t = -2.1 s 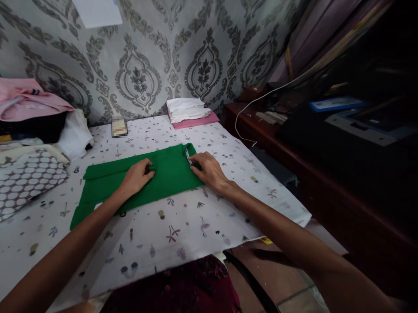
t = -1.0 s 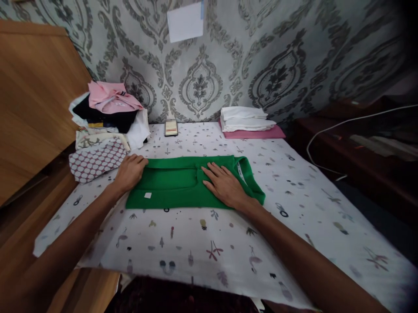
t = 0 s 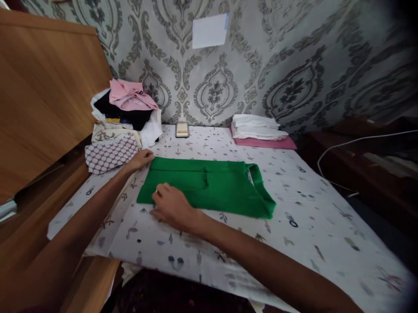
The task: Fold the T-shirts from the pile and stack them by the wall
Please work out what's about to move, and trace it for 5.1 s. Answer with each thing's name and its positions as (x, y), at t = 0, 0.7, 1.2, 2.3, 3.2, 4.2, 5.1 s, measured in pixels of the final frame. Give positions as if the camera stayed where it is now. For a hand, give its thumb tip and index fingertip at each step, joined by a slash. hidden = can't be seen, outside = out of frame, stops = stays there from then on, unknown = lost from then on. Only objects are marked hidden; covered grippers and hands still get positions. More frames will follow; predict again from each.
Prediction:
green T-shirt: (206, 186) (217, 183) (225, 186) (228, 187) (225, 186) (223, 186) (221, 186)
left hand: (153, 157)/(153, 156) (175, 150)/(171, 145) (201, 158)/(201, 158) (204, 190)/(204, 177) (184, 200)/(184, 185) (182, 160)/(182, 159) (179, 156)/(175, 159)
right hand: (152, 210)/(156, 199) (181, 197)/(185, 191) (206, 194)/(207, 194) (220, 193)/(217, 184) (190, 174)/(191, 163) stops

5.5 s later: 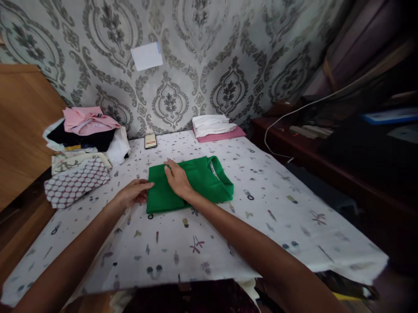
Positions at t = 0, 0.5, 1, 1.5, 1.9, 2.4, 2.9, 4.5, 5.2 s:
green T-shirt: (189, 183) (209, 180) (208, 178) (207, 183) (206, 179) (206, 178) (208, 179) (207, 163) (216, 118)
left hand: (158, 185)/(153, 184) (203, 162)/(200, 158) (215, 170)/(209, 158) (200, 172)/(205, 170) (189, 157)/(186, 160) (186, 162)/(184, 162) (190, 205)/(193, 198) (188, 163)/(184, 159) (199, 119)/(198, 115)
right hand: (167, 166)/(163, 162) (214, 158)/(191, 159) unknown

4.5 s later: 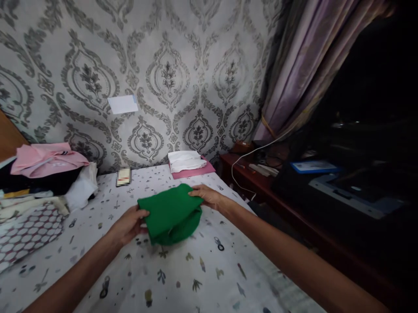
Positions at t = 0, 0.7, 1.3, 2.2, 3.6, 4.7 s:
green T-shirt: (171, 213) (187, 157) (186, 156) stops
white T-shirt with red lattice pattern: (29, 235) (29, 235) (29, 235) (25, 232) (120, 269) (119, 232)
left hand: (153, 211)/(152, 204) (173, 155)/(172, 152) (184, 158)/(179, 154) outside/(3, 226) unknown
right hand: (187, 194)/(188, 193) (200, 153)/(201, 147) (185, 160)/(186, 155) (164, 228)/(162, 226) (161, 249)/(158, 237) (158, 198)/(166, 198)

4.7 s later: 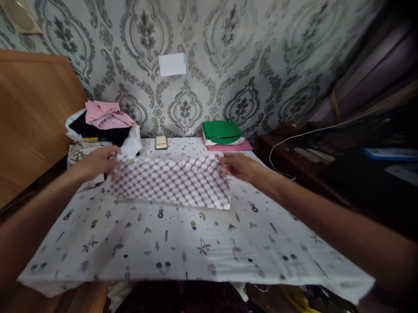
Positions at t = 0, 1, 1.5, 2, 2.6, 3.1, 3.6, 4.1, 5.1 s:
white T-shirt with red lattice pattern: (171, 181) (183, 175) (180, 200) (182, 201) (180, 196) (183, 196) (179, 203) (177, 207) (175, 204)
right hand: (213, 158)/(222, 159) (231, 208)/(231, 215) (241, 253)/(237, 260) (239, 273)/(234, 281) (230, 202)/(233, 202) (222, 178)/(222, 174) (193, 149)/(197, 151) (194, 171)/(189, 173) (197, 163)/(195, 158)

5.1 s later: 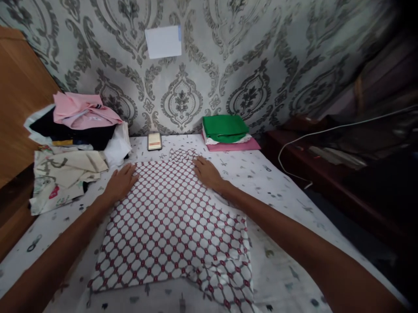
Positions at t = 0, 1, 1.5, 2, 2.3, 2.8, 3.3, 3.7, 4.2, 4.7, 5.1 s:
white T-shirt with red lattice pattern: (170, 222) (174, 219) (172, 226) (171, 222) (170, 229) (168, 242) (168, 237) (171, 237) (173, 235) (173, 240) (180, 240)
left hand: (137, 176)/(136, 167) (146, 269)/(159, 239) (151, 185)/(155, 174) (143, 165)/(143, 166) (133, 177)/(136, 179) (125, 194)/(133, 191) (128, 196)/(135, 192) (127, 202)/(134, 198) (149, 192)/(152, 181) (162, 210)/(171, 201) (180, 214)/(181, 214)
right hand: (195, 168)/(193, 161) outside (197, 169)/(194, 168) (193, 150)/(193, 149) (204, 159)/(207, 160) (216, 212)/(211, 212) (218, 169)/(220, 178) (215, 172)/(213, 172) (189, 195)/(185, 182) (205, 212)/(192, 211) (206, 217)/(202, 220)

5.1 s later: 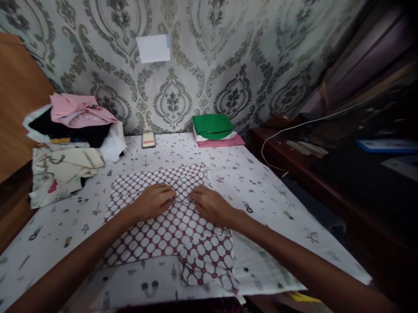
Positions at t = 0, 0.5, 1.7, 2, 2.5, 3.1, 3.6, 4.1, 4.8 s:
white T-shirt with red lattice pattern: (173, 219) (170, 217) (170, 214) (169, 220) (165, 222) (162, 194) (162, 195) (167, 196) (173, 196)
left hand: (173, 197)/(174, 198) (136, 183)/(135, 173) (169, 203)/(176, 203) (167, 227)/(171, 222) (109, 266)/(122, 253) (120, 206)/(118, 202) (123, 205)/(120, 197) (120, 201)/(118, 196) (194, 174)/(197, 171)
right hand: (196, 200)/(192, 203) (183, 178)/(184, 168) (208, 204)/(204, 205) (217, 221)/(209, 218) (231, 281)/(221, 281) (203, 175)/(207, 179) (215, 191)/(213, 185) (226, 205)/(222, 200) (231, 210)/(226, 212)

